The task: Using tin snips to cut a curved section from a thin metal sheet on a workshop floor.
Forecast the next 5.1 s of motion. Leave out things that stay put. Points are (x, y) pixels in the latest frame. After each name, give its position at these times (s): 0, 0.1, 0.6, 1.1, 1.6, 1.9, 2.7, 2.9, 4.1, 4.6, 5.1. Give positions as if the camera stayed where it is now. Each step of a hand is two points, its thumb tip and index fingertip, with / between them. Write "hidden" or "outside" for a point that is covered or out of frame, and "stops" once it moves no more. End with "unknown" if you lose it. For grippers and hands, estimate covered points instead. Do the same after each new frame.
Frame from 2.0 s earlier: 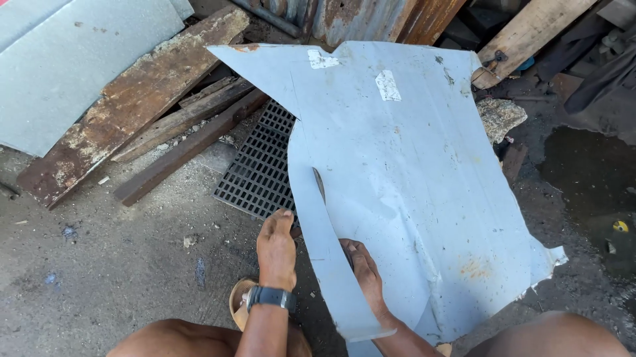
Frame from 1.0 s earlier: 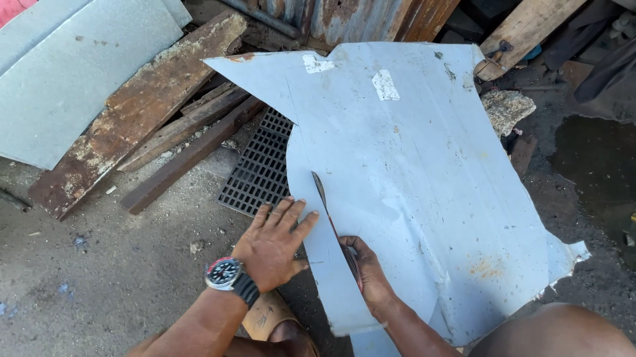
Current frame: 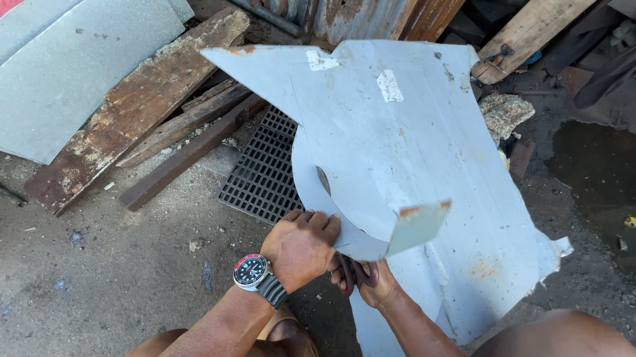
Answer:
red-handled tin snips: (347, 260) (348, 266) (350, 256) (351, 245) (345, 244) (348, 244) (353, 241) (353, 239) (356, 241) (354, 230) (350, 232)
large pale blue metal sheet: (405, 186) (408, 191) (414, 198) (419, 196) (417, 195) (421, 197) (428, 194) (428, 194) (425, 189) (419, 183) (425, 186)
left hand: (341, 252)/(334, 221) (338, 252)/(333, 231) (328, 215)/(302, 246) (285, 193)/(291, 214) (283, 210)/(289, 221) (296, 212)/(294, 236) (372, 246)/(368, 271) (381, 248)/(362, 256) (332, 226)/(325, 210) (309, 210)/(306, 240) (342, 228)/(312, 217)
right hand: (350, 247)/(330, 260) (351, 249)/(335, 267) (349, 263)/(345, 254) (357, 257)/(347, 248) (341, 259)/(344, 251) (345, 258)/(347, 252) (350, 253)/(351, 258) (359, 258)/(354, 254) (399, 248)/(354, 253) (364, 234)/(352, 236) (352, 247)/(350, 244)

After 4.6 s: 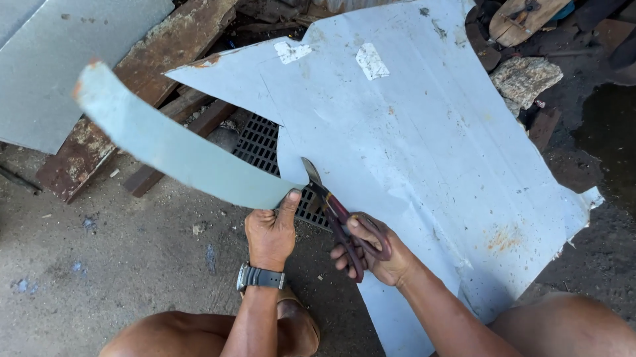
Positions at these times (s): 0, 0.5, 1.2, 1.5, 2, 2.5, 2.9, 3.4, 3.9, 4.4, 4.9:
left hand: (290, 196)/(290, 226) (319, 215)/(294, 203) (370, 229)/(352, 218) (371, 233)/(352, 223) (356, 235)/(342, 217) (296, 196)/(292, 188) (289, 194)/(288, 196) (353, 215)/(345, 216) (346, 220)/(338, 213) (346, 225)/(338, 214) (295, 201)/(286, 186)
right hand: (347, 220)/(338, 221) (334, 234)/(336, 229) (338, 231)/(336, 224) (383, 215)/(371, 223) (361, 231)/(330, 230) (364, 246)/(342, 228) (346, 215)/(340, 222) (340, 226)/(330, 225) (354, 224)/(348, 220) (342, 236)/(340, 231) (355, 251)/(337, 226)

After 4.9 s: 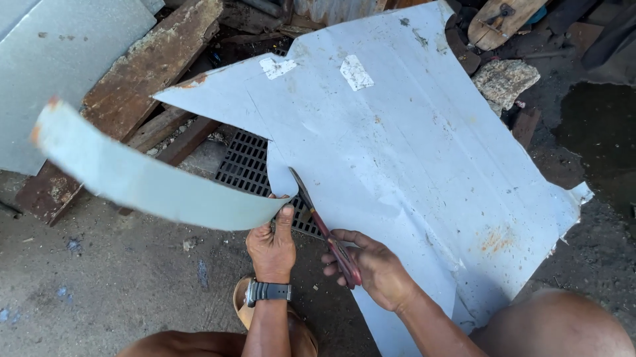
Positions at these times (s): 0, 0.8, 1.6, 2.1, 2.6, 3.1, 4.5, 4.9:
red-handled tin snips: (324, 228) (319, 218) (316, 216) (321, 221) (321, 220) (319, 208) (312, 208) (315, 212)
left hand: (287, 213)/(278, 198) (285, 204)/(282, 200) (335, 231)/(321, 213) (326, 229)/(301, 213) (264, 205)/(279, 224) (257, 194)/(272, 201) (327, 217)/(313, 194) (328, 221)/(324, 207)
right hand: (349, 261)/(331, 235) (316, 235)/(324, 227) (341, 230)/(322, 234) (346, 235)/(330, 241) (325, 239)/(329, 227) (321, 211)/(325, 217) (329, 226)/(320, 220) (463, 184)/(472, 175)

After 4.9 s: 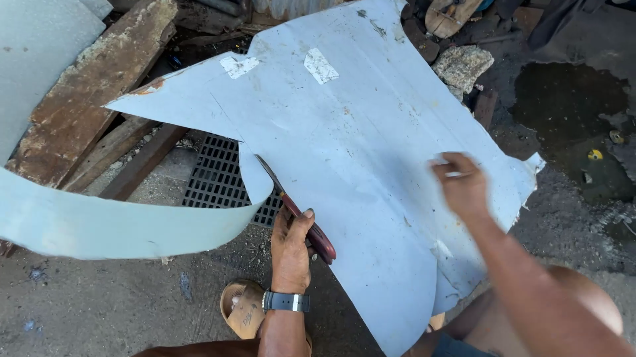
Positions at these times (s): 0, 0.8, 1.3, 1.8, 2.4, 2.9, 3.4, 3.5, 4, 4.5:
red-handled tin snips: (294, 208) (294, 212) (289, 242) (288, 241) (290, 243) (294, 248) (295, 245) (295, 244) (283, 229) (289, 228)
large pale blue metal sheet: (364, 163) (369, 166) (375, 186) (372, 184) (368, 193) (368, 193) (368, 193) (368, 193) (361, 193) (365, 197)
left hand: (308, 215)/(302, 202) (306, 216)/(305, 205) (298, 245)/(300, 239) (301, 252)/(292, 229) (308, 257)/(284, 227) (288, 246)/(235, 243) (250, 229)/(230, 273) (250, 228)/(230, 275) (228, 218)/(219, 260) (220, 212)/(221, 260)
right hand: (433, 167)/(441, 157) (501, 217)/(507, 228) (520, 279)/(524, 248) (480, 245)/(515, 246) (329, 272)/(316, 259) (292, 270)/(300, 267) (294, 270)/(300, 257) (296, 263)/(299, 255) (276, 246)/(285, 240) (290, 231)/(289, 246)

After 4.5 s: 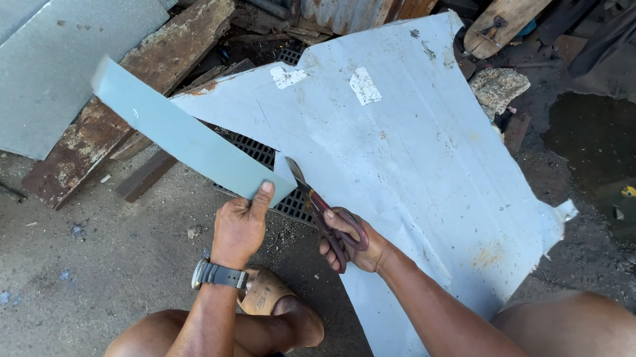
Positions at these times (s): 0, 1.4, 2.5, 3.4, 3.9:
left hand: (263, 183)/(257, 227) (297, 217)/(276, 204) (337, 214)/(327, 205) (345, 292)/(346, 272) (351, 287)/(351, 304)
right hand: (323, 210)/(318, 226) (303, 231)/(314, 225) (338, 209)/(331, 233) (328, 210)/(325, 230) (322, 228)/(321, 220)

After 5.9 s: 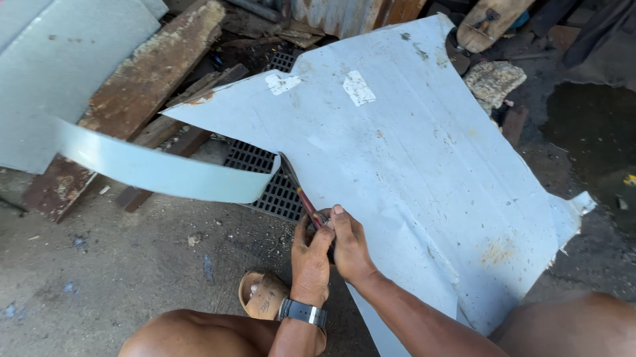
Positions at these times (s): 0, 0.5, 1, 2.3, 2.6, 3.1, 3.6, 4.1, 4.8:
red-handled tin snips: (308, 205) (308, 209) (311, 200) (308, 190) stops
left hand: (331, 226)/(322, 208) (345, 274)/(347, 260) (347, 274)/(348, 287) (321, 210)/(310, 203) (327, 208)/(307, 207) (305, 236)/(315, 220) (351, 259)/(359, 267) (354, 260)/(360, 266) (343, 192)/(318, 199)
right hand: (337, 208)/(316, 224) (322, 223)/(315, 217) (307, 204)/(304, 198) (305, 196)/(311, 203) (311, 193)/(303, 202) (317, 194)/(303, 204) (320, 188)/(308, 193) (314, 194)/(318, 203) (314, 191)/(317, 200)

